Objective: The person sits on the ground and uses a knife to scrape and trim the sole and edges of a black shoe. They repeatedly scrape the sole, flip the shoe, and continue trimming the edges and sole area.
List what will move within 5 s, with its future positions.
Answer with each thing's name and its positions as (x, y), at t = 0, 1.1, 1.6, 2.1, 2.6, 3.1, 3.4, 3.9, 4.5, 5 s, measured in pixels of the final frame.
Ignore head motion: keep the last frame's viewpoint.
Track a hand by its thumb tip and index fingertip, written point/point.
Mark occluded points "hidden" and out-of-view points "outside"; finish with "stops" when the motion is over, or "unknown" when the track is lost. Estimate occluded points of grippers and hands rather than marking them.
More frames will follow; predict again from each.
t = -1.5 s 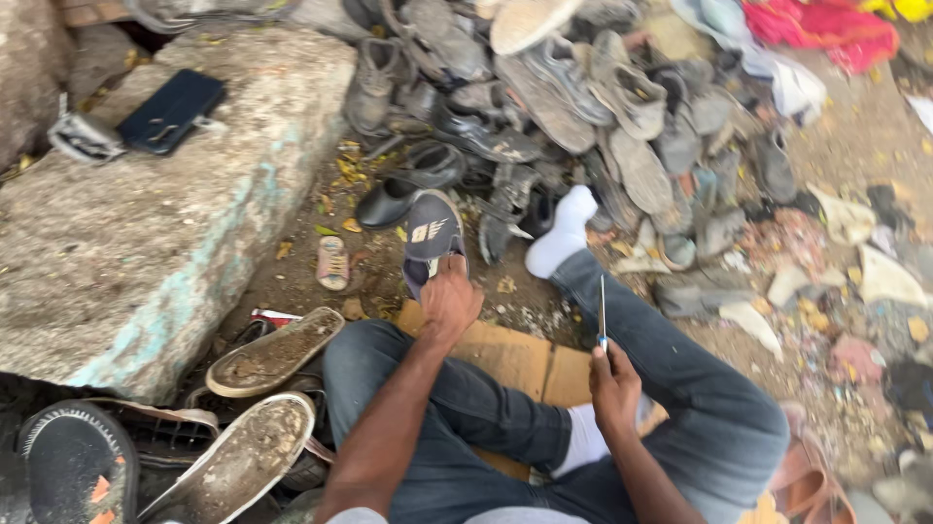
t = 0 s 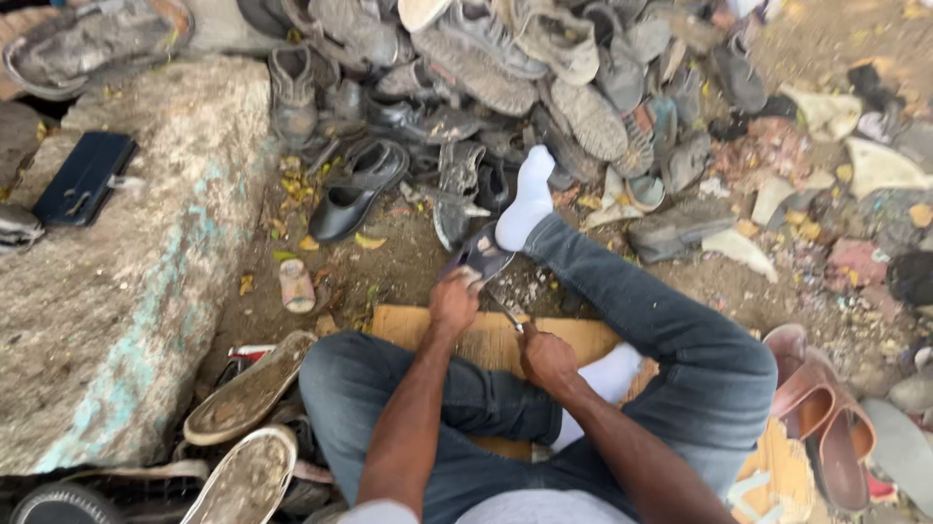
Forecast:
knife with blue handle: (506, 311) (487, 303) (486, 325) (489, 335) (488, 342) (532, 328) (560, 346) (539, 347) (536, 336) (535, 326)
navy shoe with white inner sole: (483, 258) (484, 260) (488, 260) (500, 263) (496, 273) (521, 276) (530, 275) (534, 269) (533, 275) (545, 278)
left hand: (477, 285)/(480, 278) (474, 283)/(473, 276) (479, 281)/(481, 276) (489, 283)/(488, 273) (465, 262)/(470, 254) (500, 318)/(497, 323) (547, 327)/(546, 321) (557, 311)/(551, 305) (558, 302)/(553, 300) (575, 281)/(574, 276)
right hand: (523, 342)/(531, 339) (491, 316)/(486, 324) (486, 338)/(482, 348) (486, 353)/(484, 365) (493, 372)/(486, 379) (535, 360)/(527, 363) (558, 367)/(552, 374) (534, 357)/(532, 368) (525, 341)/(519, 352) (528, 315)/(523, 321)

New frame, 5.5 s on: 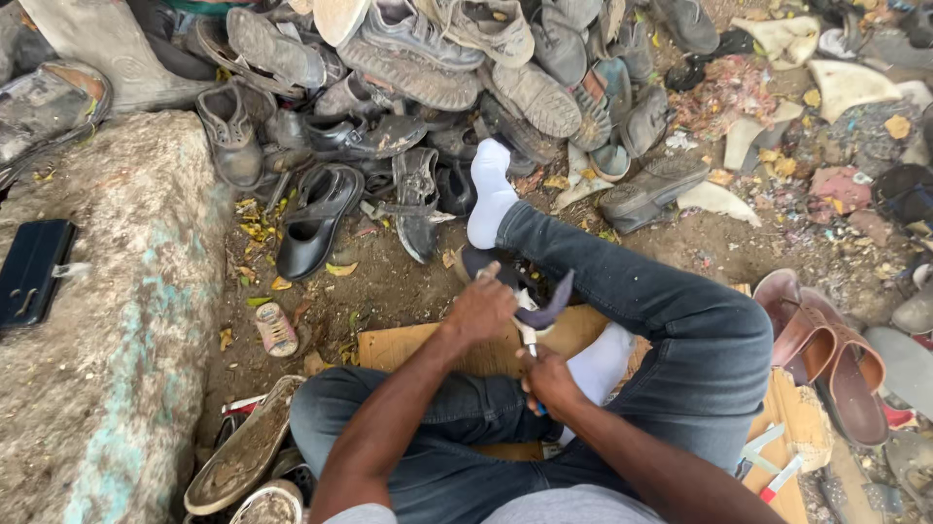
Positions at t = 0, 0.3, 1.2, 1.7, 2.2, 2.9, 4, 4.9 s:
knife with blue handle: (528, 339) (502, 309) (476, 287) (475, 311) (481, 330) (480, 340) (471, 342) (477, 284)
navy shoe with white inner sole: (506, 282) (446, 313) (444, 307) (448, 305) (442, 295) (450, 283) (460, 288) (457, 295)
left hand: (507, 308)/(507, 309) (483, 299)/(480, 296) (460, 279)/(457, 276) (445, 273)/(446, 273) (475, 309)/(449, 321) (443, 280)/(448, 298) (419, 279)/(433, 271) (447, 265)/(425, 256)
right hand: (521, 350)/(521, 357) (499, 317)/(505, 317) (471, 298)/(482, 301) (472, 329)/(484, 326) (477, 338)/(485, 331) (491, 351)/(491, 340) (473, 355)/(466, 359) (485, 304)/(485, 289)

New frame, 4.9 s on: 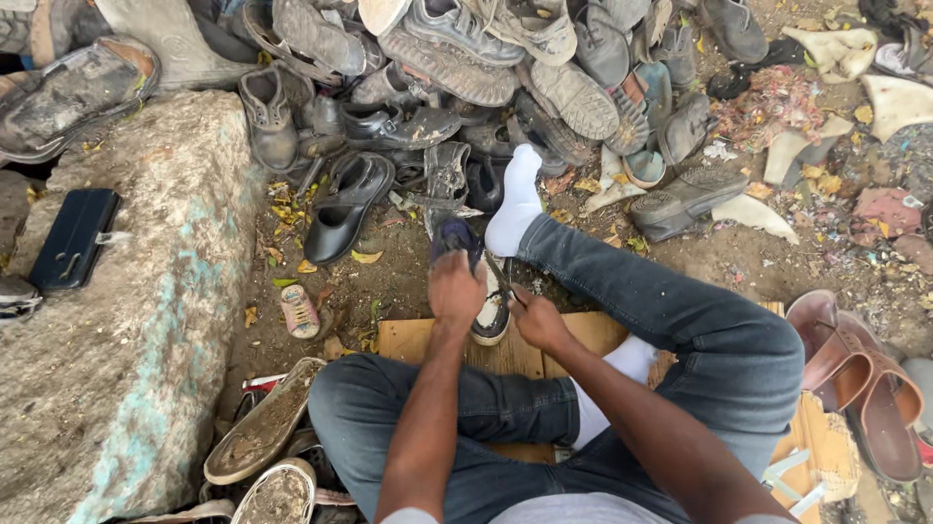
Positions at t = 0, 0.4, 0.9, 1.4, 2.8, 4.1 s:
knife with blue handle: (506, 284) (484, 262) (483, 275) (482, 297) (481, 331) (566, 317)
navy shoe with white inner sole: (485, 293) (488, 294) (493, 287) (486, 284) (488, 290) (504, 280)
left hand: (478, 262)/(457, 251) (475, 263)/(468, 267) (473, 260)/(466, 270) (463, 260)/(456, 263) (435, 273)/(427, 280) (511, 301)/(476, 285)
right hand: (512, 305)/(513, 289) (490, 276)/(490, 268) (487, 286)/(485, 278) (492, 319)/(501, 319) (507, 357)/(494, 333) (575, 352)/(576, 328)

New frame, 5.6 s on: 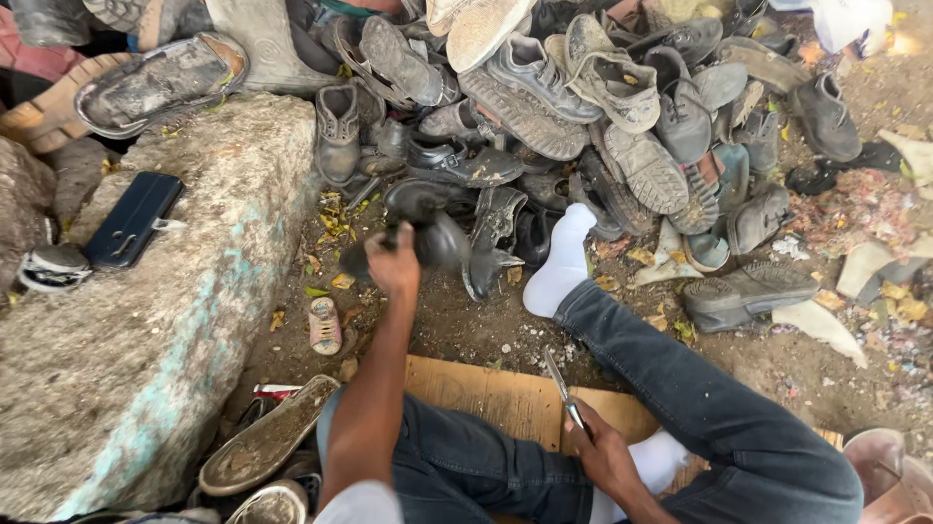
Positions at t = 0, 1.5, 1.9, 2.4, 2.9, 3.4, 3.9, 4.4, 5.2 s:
knife with blue handle: (563, 390) (566, 401) (560, 404) (537, 398) (521, 368) (513, 382) (493, 391) (475, 393) (513, 411)
black strap shoe: (415, 245) (502, 337) (503, 335) (487, 348) (485, 346) (486, 348) (488, 342) (495, 343) (521, 346)
left hand: (409, 226)/(388, 237) (513, 356)/(511, 357) (516, 347)/(516, 348) (495, 368)/(497, 359) (496, 366)/(496, 360) (496, 357)/(495, 350) (494, 352)/(492, 346) (478, 342)/(477, 334) (516, 377)/(507, 367)
right hand: (570, 426)/(573, 401) (572, 446)/(582, 415) (570, 451)/(578, 420) (549, 429)/(552, 398) (531, 408)/(533, 377) (520, 400)/(515, 394) (500, 414)/(489, 407) (470, 420)/(468, 413) (508, 421)/(503, 410)

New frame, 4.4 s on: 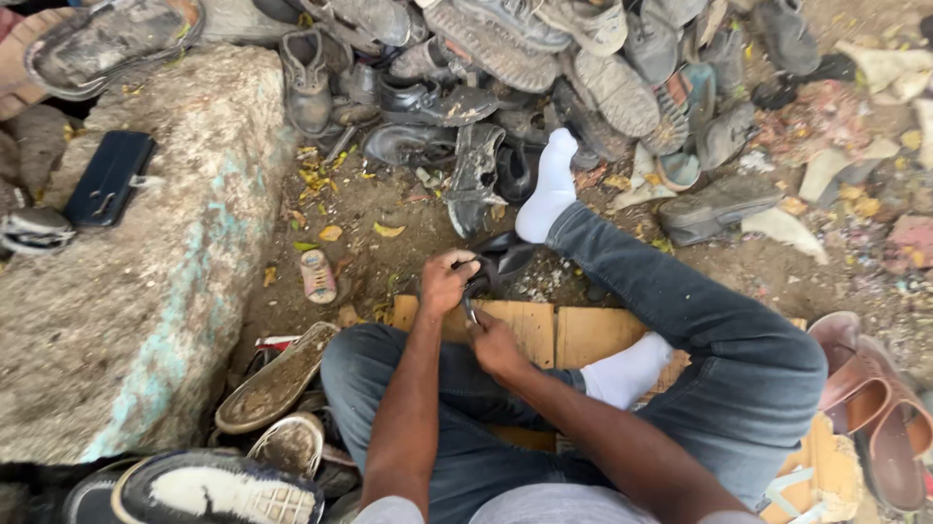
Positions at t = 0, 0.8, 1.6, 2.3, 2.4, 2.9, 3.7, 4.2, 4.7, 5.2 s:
knife with blue handle: (472, 313) (510, 328) (536, 361) (529, 344) (524, 344) (542, 357) (547, 272) (536, 289) (521, 301) (511, 295)
black strap shoe: (488, 265) (513, 266) (538, 280) (546, 281) (542, 273) (549, 285) (470, 279) stops
left hand: (472, 265)/(470, 259) (511, 295)/(502, 287) (547, 288)/(541, 291) (536, 271)/(538, 270) (542, 267)/(545, 269) (521, 323)/(521, 325) (533, 258)/(524, 249) (522, 252)/(518, 251) (505, 246)/(503, 241) (479, 242)/(479, 236)
right hand: (470, 337)/(467, 333) (506, 336)/(500, 329) (530, 376)/(537, 356) (519, 343)/(516, 351) (513, 365)/(511, 364) (547, 388)/(538, 382) (549, 287)/(546, 286) (539, 307)/(537, 303) (523, 320)/(520, 318) (512, 320)/(512, 311)

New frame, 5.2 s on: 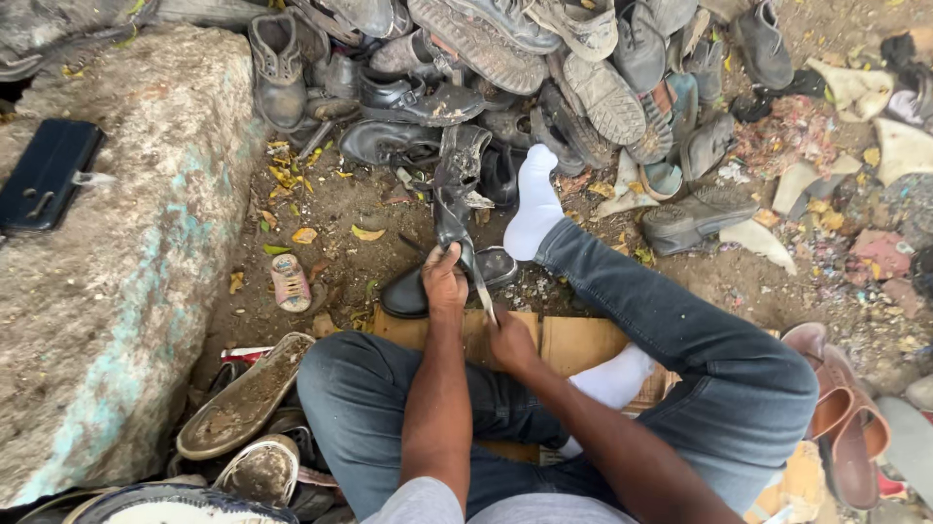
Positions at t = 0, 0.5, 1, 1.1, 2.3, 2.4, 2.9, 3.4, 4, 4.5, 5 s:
knife with blue handle: (487, 303) (491, 296) (497, 292) (494, 298) (457, 324) (462, 327) (508, 324) (509, 341) (489, 403) (521, 358) (480, 302)
black strap shoe: (446, 281) (448, 274) (461, 271) (461, 274) (450, 263) (450, 263) (487, 290) (494, 291) (497, 307) (497, 315) (496, 308)
left hand: (455, 248)/(454, 242) (454, 230)/(452, 230) (466, 272)/(462, 260) (473, 277)/(466, 263) (423, 295)/(426, 281) (431, 293)/(435, 275) (499, 309)/(494, 298) (500, 314)/(493, 305) (501, 300)/(503, 302) (484, 305)/(463, 295) (453, 320)/(432, 307)
right hand: (488, 329)/(487, 319) (491, 312)/(496, 304) (499, 313)/(501, 296) (495, 308)/(497, 289) (465, 350)/(462, 348) (467, 351)/(464, 349) (507, 336)/(505, 330) (507, 360)/(501, 362) (483, 432)/(484, 431) (526, 398)/(525, 391) (489, 329)/(490, 313)

